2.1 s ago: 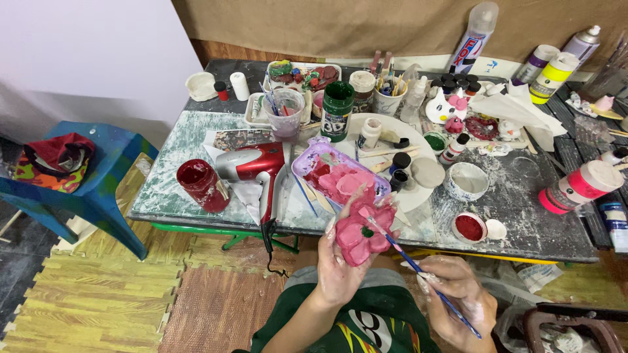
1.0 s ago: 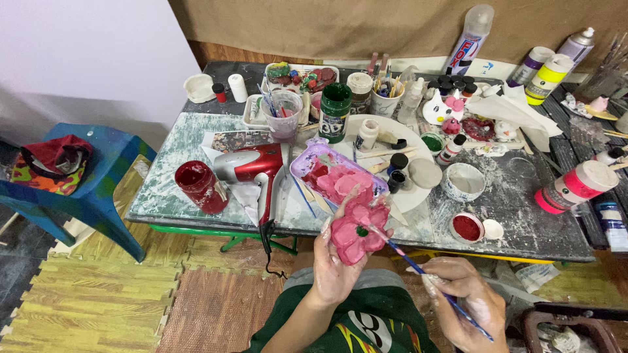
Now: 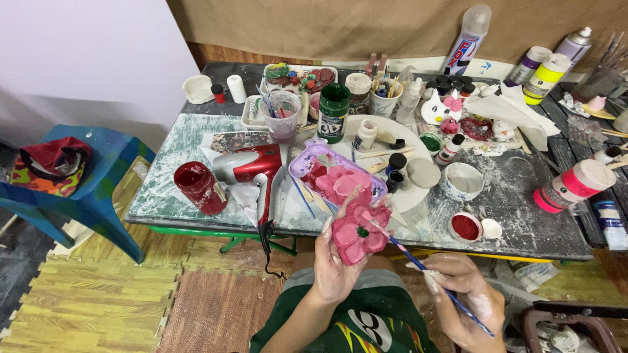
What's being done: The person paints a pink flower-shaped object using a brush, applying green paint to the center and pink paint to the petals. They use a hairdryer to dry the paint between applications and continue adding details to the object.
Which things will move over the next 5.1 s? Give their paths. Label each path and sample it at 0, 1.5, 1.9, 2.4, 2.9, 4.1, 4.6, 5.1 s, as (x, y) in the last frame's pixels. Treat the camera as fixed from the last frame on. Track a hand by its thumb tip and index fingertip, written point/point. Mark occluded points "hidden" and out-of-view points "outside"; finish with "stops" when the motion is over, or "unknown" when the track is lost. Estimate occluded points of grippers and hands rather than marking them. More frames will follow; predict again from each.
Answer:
pink flower-shaped ornament: (360, 230) (361, 231) (362, 230) (359, 228) (352, 192) (344, 175) stops
blue-handled paintbrush: (431, 277) (422, 275) (431, 278) (422, 272) (447, 218) (387, 197) (386, 200) (393, 204)
left hand: (326, 224)/(356, 199) (329, 226)/(357, 197) (327, 225)/(355, 200) (327, 222)/(357, 203) (317, 191)/(346, 171) (315, 178)/(339, 161) (313, 181)/(336, 167) (313, 181)/(331, 161)
right hand: (430, 282)/(442, 283) (427, 284)/(434, 281) (428, 280)/(437, 278) (420, 272)/(429, 270) (454, 225)/(459, 223) (381, 196)/(390, 189) stops

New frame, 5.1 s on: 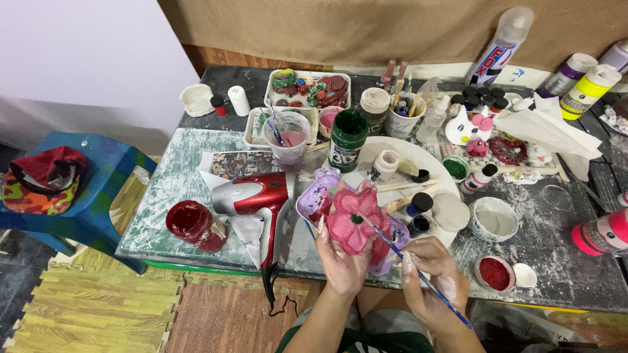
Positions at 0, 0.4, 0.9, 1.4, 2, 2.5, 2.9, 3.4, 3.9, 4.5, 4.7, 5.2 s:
pink flower-shaped ornament: (355, 219) (354, 219) (354, 219) (354, 221) (355, 222) (355, 222) (354, 222) (356, 224) (355, 225) (362, 228) (369, 233) (373, 236)
blue-handled paintbrush: (418, 273) (410, 271) (412, 267) (413, 269) (410, 269) (415, 272) (414, 272) (408, 270) (409, 273) (483, 260) (463, 273) (465, 273)
left hand: (321, 226)/(342, 199) (320, 224)/(344, 201) (321, 230)/(343, 205) (321, 230)/(346, 205) (322, 230)/(348, 207) (321, 230)/(346, 209) (321, 230)/(346, 206) (323, 230)/(344, 205) (321, 231)/(342, 207) (323, 212)/(366, 197) (330, 214)/(367, 203) (335, 220)/(374, 208)
right hand: (405, 260)/(416, 257) (403, 263)/(414, 259) (403, 259)/(416, 257) (404, 263)/(418, 259) (400, 261)/(414, 257) (404, 263)/(418, 259) (403, 263)/(417, 259) (397, 261)/(410, 259) (397, 263)/(410, 260) (468, 256)/(477, 256) (450, 264)/(464, 263) (448, 269)/(460, 263)

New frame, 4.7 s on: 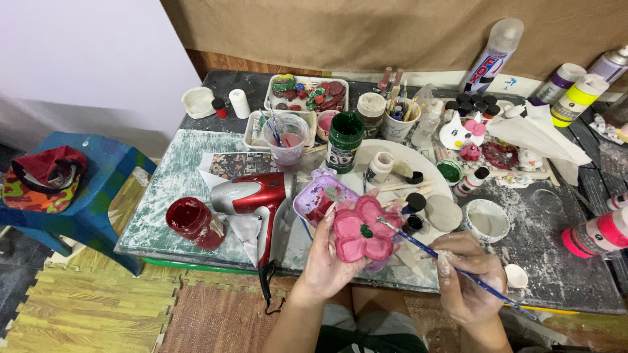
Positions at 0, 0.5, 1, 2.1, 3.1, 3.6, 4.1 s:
pink flower-shaped ornament: (366, 230) (370, 233) (370, 233) (380, 247) (376, 256) (372, 265) (372, 267)
blue-handled paintbrush: (456, 269) (458, 268) (456, 276) (462, 288) (456, 330) (460, 340) (455, 320)
left hand: (329, 211)/(365, 201) (334, 217)/(372, 206) (333, 220)/(369, 210) (345, 227)/(388, 212) (336, 241)/(378, 222) (333, 247)/(375, 223) (330, 248)/(375, 230)
right hand: (443, 260)/(457, 259) (442, 265)/(453, 258) (441, 269)/(454, 263) (439, 280)/(451, 275) (430, 310)/(442, 312) (433, 321)/(451, 320) (437, 313)/(451, 308)

